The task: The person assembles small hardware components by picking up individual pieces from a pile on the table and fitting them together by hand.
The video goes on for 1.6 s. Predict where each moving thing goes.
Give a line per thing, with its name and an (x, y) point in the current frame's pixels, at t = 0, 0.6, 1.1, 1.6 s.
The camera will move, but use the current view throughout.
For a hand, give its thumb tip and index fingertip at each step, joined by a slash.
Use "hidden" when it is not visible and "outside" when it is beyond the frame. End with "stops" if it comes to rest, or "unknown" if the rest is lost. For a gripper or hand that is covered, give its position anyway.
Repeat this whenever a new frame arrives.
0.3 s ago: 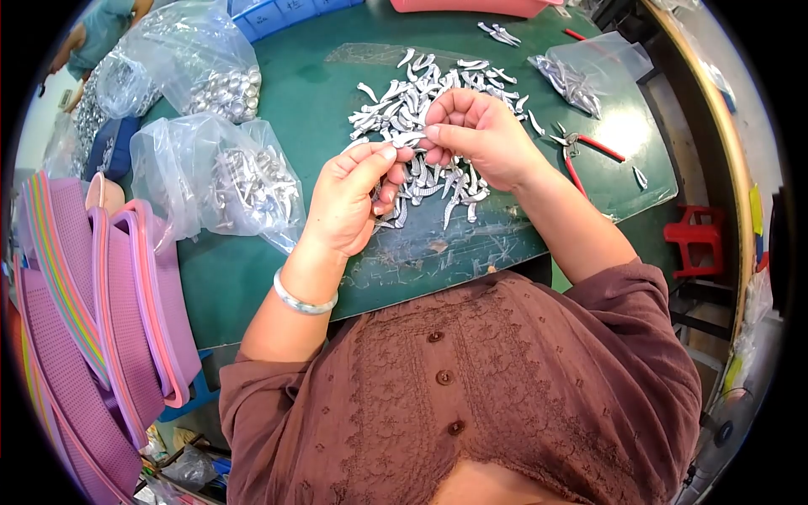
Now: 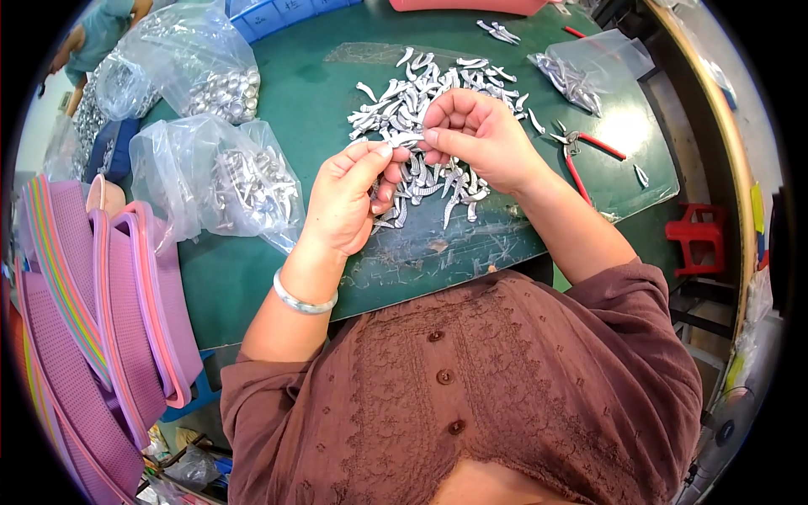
left hand: (386, 150)/(401, 154) (380, 145)/(398, 151) (385, 148)/(398, 136) (384, 147)/(396, 135)

